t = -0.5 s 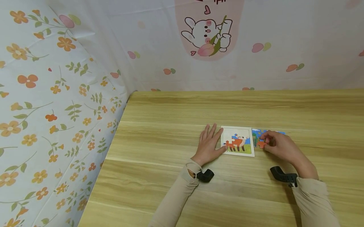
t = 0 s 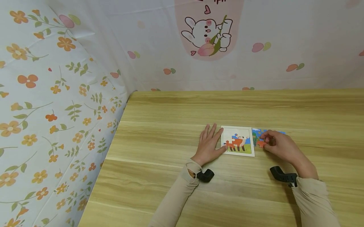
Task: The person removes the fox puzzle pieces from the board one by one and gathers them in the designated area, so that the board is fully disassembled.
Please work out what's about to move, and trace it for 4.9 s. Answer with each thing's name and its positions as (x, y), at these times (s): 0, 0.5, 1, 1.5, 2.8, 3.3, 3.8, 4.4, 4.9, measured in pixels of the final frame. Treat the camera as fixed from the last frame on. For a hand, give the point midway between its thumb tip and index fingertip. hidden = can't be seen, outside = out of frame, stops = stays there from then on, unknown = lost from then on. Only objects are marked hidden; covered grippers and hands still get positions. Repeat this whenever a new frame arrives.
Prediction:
right hand: (265, 144) (264, 135) (262, 134) (265, 139) (263, 145) (252, 144) (242, 141) stops

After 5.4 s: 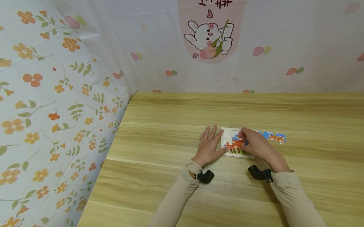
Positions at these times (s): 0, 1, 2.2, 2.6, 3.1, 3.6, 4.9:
puzzle piece with orange fox back and blue sky: (237, 141) (238, 140) (269, 144) stops
right hand: (243, 143) (245, 141) (275, 144) (276, 147) (277, 147) (276, 148) (276, 145)

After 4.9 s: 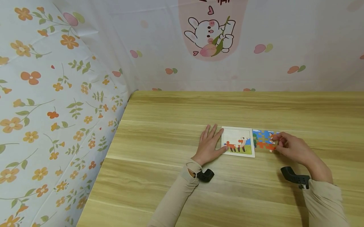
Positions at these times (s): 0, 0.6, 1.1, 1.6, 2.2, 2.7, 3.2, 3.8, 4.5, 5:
puzzle piece with white fox chest and blue sky: (246, 141) (246, 141) (246, 141) (246, 141) (246, 142) (246, 141) (246, 141) (260, 139) (281, 140) (285, 145)
right hand: (277, 144) (277, 143) (257, 145) (252, 143) (252, 144) (252, 143) (252, 143) (267, 141) (288, 142) (292, 147)

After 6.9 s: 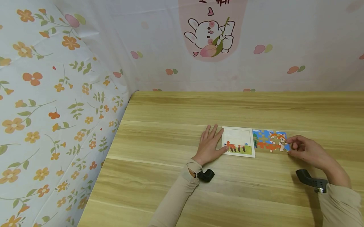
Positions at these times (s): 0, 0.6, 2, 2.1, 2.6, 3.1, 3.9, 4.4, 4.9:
right hand: (290, 148) (292, 147) (243, 147) (238, 147) (233, 149) stops

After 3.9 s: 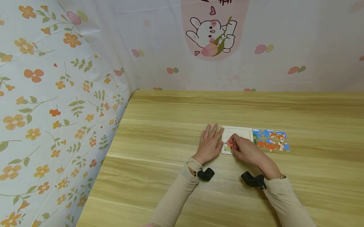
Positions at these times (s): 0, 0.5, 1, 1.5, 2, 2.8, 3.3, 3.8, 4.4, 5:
corner puzzle piece with grass and orange patch: (229, 146) (228, 146) (228, 146) (229, 146) (229, 146) (233, 145) (260, 144) (265, 152) (261, 155) (260, 155)
right hand: (234, 148) (234, 148) (234, 147) (233, 148) (233, 149) (237, 148) (264, 146) (271, 154) (266, 158) (265, 158)

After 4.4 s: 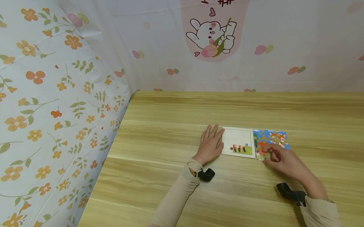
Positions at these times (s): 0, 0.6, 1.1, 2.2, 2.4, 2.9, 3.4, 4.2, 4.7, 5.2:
right hand: (266, 158) (265, 158) (265, 157) (251, 154) (246, 151) stops

